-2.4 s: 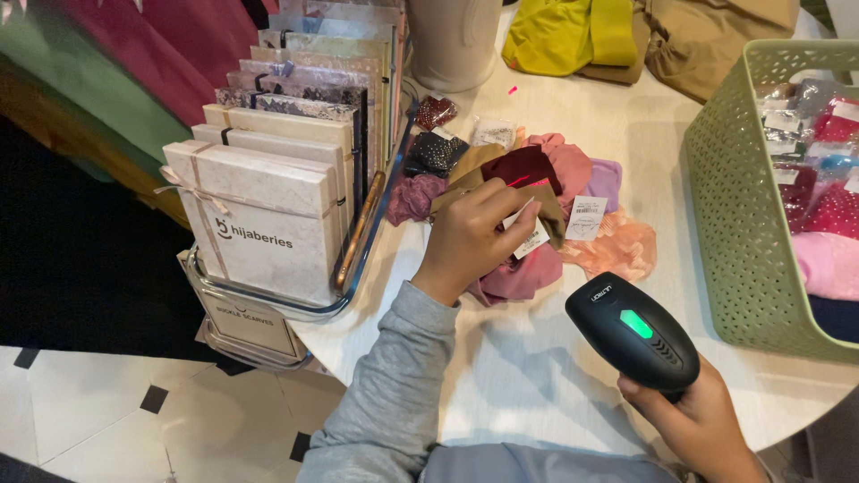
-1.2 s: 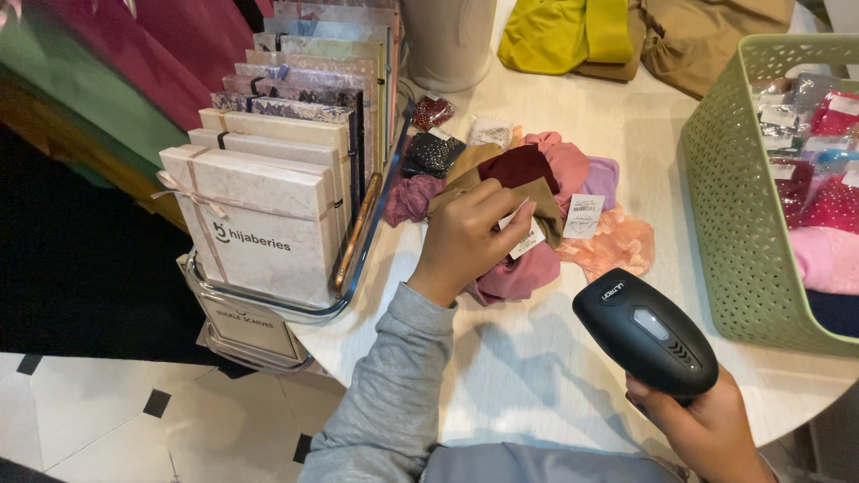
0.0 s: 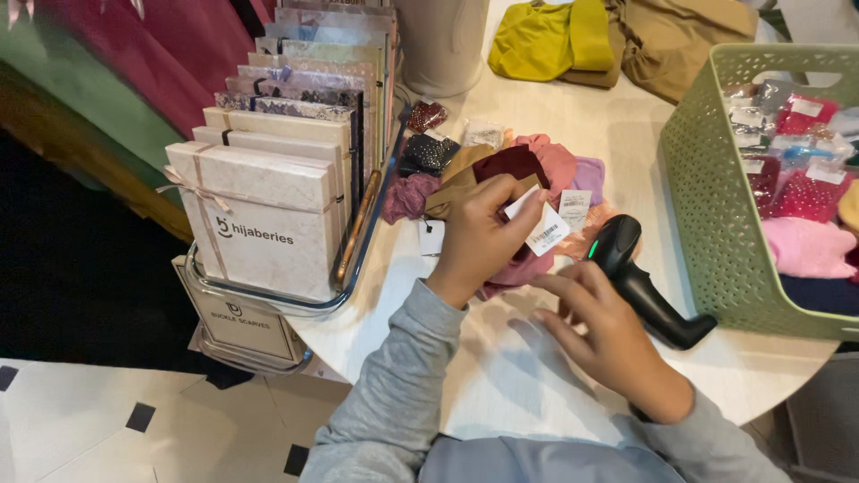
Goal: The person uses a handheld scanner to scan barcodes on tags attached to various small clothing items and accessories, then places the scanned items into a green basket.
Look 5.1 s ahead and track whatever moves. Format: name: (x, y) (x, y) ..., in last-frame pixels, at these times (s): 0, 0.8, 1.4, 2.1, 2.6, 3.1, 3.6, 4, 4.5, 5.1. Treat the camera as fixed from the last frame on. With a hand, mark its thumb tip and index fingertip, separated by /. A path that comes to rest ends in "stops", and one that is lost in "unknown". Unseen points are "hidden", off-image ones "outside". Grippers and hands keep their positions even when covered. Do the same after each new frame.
pink fabric cap with tag: (521, 271) (583, 224) (575, 285) (545, 247) (505, 309) (499, 278) (500, 275) (513, 276) (554, 294) (590, 287)
left hand: (541, 194)/(521, 213) (455, 215)/(456, 202) (447, 278)/(444, 269) (448, 254)/(449, 224) (421, 290)/(424, 271) (493, 334)/(485, 276) (484, 304)/(490, 256) (540, 331)/(504, 273) (532, 284)/(555, 258) (587, 277)/(568, 243)
right hand: (539, 307)/(540, 278) (675, 251)/(681, 223) (667, 326)/(667, 295) (662, 302)/(663, 262) (589, 297)/(579, 294) (498, 332)/(504, 283) (498, 330)/(516, 267) (554, 301)/(549, 239) (572, 304)/(567, 259) (655, 312)/(646, 247)

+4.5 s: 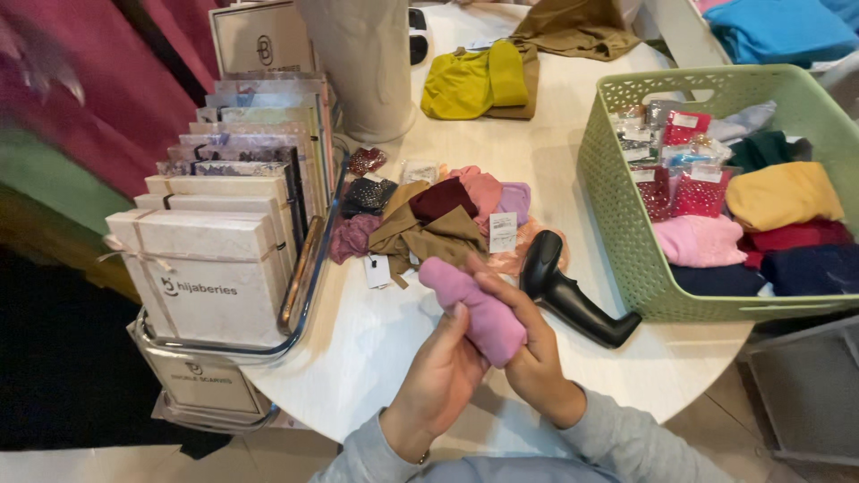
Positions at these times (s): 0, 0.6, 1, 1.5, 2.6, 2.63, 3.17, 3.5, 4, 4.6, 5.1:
black handheld barcode scanner: (564, 293) (564, 293) (564, 293) (564, 293) (564, 293) (564, 293) (564, 293) (564, 293) (564, 293) (549, 278) (549, 279)
pink fabric cap with tag: (475, 311) (509, 301) (601, 296) (749, 265) (776, 223) (774, 220) (768, 220) (776, 230) hidden hidden hidden
left hand: (456, 305)/(480, 278) (507, 292)/(491, 263) (615, 288)/(605, 246) (731, 275)/(720, 200) (756, 265)/(763, 254) (756, 265)/(761, 254) (781, 270)/(792, 270) (751, 329)/(740, 314) (461, 342)/(437, 307) (407, 305)/(400, 283) (445, 291)/(437, 261)
right hand: (487, 318)/(477, 278) (557, 316)/(550, 258) (614, 285)/(634, 228) (764, 259)/(831, 223) (796, 227)/(809, 217) (788, 230)/(802, 221) (786, 247)/(792, 237) (782, 225)/(798, 216) (685, 261)/(683, 252) (561, 292)/(562, 291) (541, 311)/(565, 276)

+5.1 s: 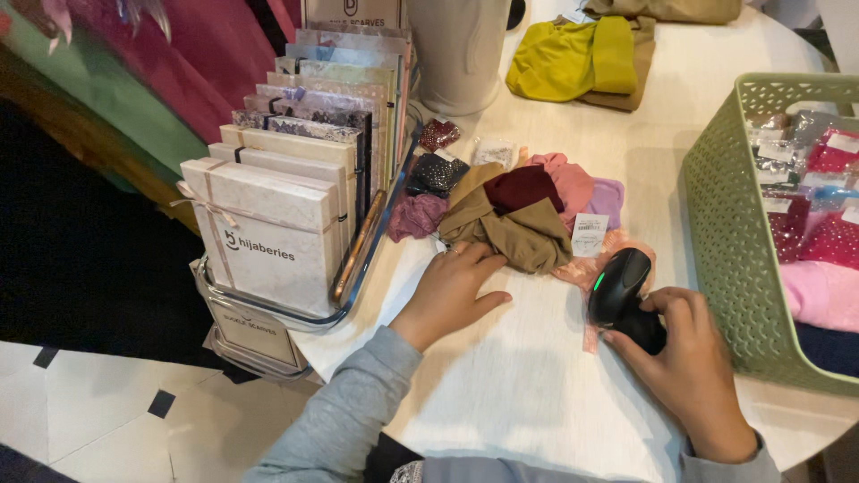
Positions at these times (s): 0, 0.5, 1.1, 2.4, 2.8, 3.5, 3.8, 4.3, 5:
black handheld barcode scanner: (628, 306) (615, 302) (604, 300) (606, 295) (610, 301) (585, 364) (592, 367) stops
black rhinestone accessory packet: (436, 174) (436, 174) (436, 174) (461, 207) (478, 268) (486, 266) stops
khaki brown fabric cap: (505, 228) (526, 227) stops
left hand: (507, 296)/(503, 262) (554, 312)/(567, 268) (522, 298)/(514, 251) (464, 215)/(456, 204) (488, 285)/(473, 254) (495, 290)/(487, 255) (496, 292)/(490, 262) stops
right hand: (611, 339)/(649, 307) (601, 342)/(632, 302) (594, 340)/(619, 297) (593, 329)/(619, 282) (609, 337)/(627, 293) (587, 403)/(585, 401) (594, 406)/(580, 390) (596, 396)/(590, 390) (598, 402)/(592, 404)

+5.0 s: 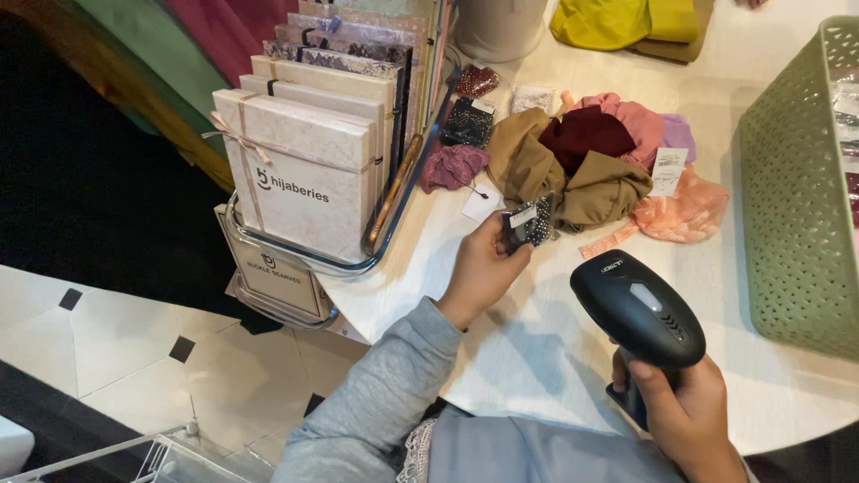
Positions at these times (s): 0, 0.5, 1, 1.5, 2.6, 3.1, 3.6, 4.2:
black handheld barcode scanner: (638, 322) (636, 326) (619, 322) (623, 314) (652, 289) (708, 300) outside outside
black rhinestone accessory packet: (528, 224) (523, 220) (521, 220) (521, 220) (521, 221) (612, 248) (759, 314) (819, 360)
left hand: (531, 247)/(528, 218) (527, 243)/(524, 212) (527, 244)/(524, 215) (525, 243)/(523, 217) (527, 244)/(521, 219) (605, 277)/(601, 236) (751, 289)/(733, 293) (816, 336)/(788, 343)
right hand: (636, 359)/(627, 361) (634, 362)/(625, 373) (618, 361)/(618, 369) (616, 353)/(624, 327) (616, 324)/(663, 276) (643, 332)/(690, 282) (766, 301)/(741, 292) (821, 338)/(795, 365)

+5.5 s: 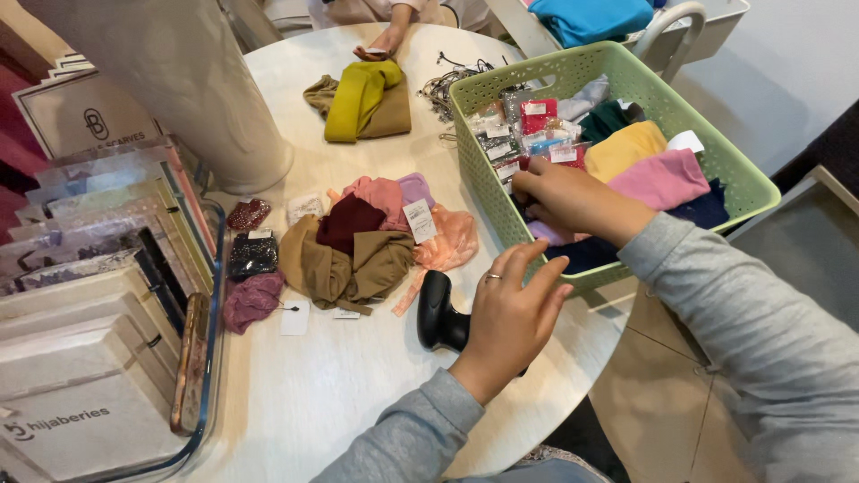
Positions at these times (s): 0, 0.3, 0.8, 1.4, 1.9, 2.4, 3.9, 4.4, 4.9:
black handheld barcode scanner: (448, 319) (448, 319) (448, 319) (430, 359) (424, 343) (428, 306) stops
navy rhinestone accessory packet: (252, 254) (252, 254) (252, 254) (252, 254) (252, 254) (255, 241) (288, 256) (419, 334) (430, 348)
left hand: (569, 285)/(566, 261) (574, 290)/(564, 261) (574, 296)/(563, 261) (443, 329)/(434, 294) (254, 304)/(255, 295) (278, 250)/(258, 241) (316, 265)/(255, 231) (438, 341)/(412, 309) (402, 320)/(418, 340)
right hand: (523, 209)/(520, 190) (529, 217)/(517, 198) (526, 212)/(519, 201) (545, 279)/(545, 276) (458, 397)/(458, 391) (439, 408)/(440, 402) (444, 397)/(440, 390) (436, 309)/(434, 310) (438, 307)/(435, 326)

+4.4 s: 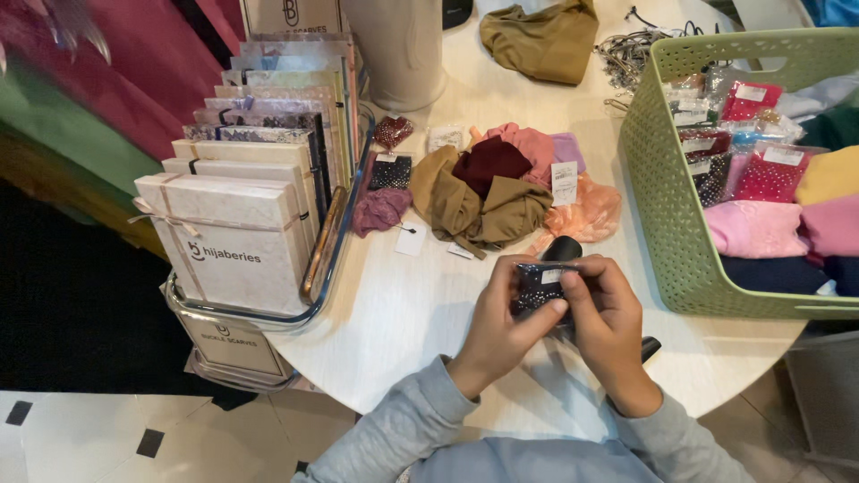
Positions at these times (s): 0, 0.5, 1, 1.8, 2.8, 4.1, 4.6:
black handheld barcode scanner: (569, 268) (569, 268) (569, 268) (569, 268) (569, 268) (572, 298) (570, 308)
navy rhinestone accessory packet: (542, 291) (547, 308) (541, 311) (541, 303) (545, 316) (463, 232) (465, 233)
left hand: (563, 305)/(544, 265) (533, 272)/(540, 297) (502, 268)/(522, 307) (509, 260)/(523, 278) (516, 263)/(528, 301) (481, 243)/(453, 215) (482, 246)/(455, 218)
right hand: (569, 273)/(565, 274) (569, 273)/(556, 291) (568, 277)/(557, 298) (560, 287)/(561, 303) (568, 288)/(555, 318) (585, 334)/(590, 339) (594, 342)/(579, 345)

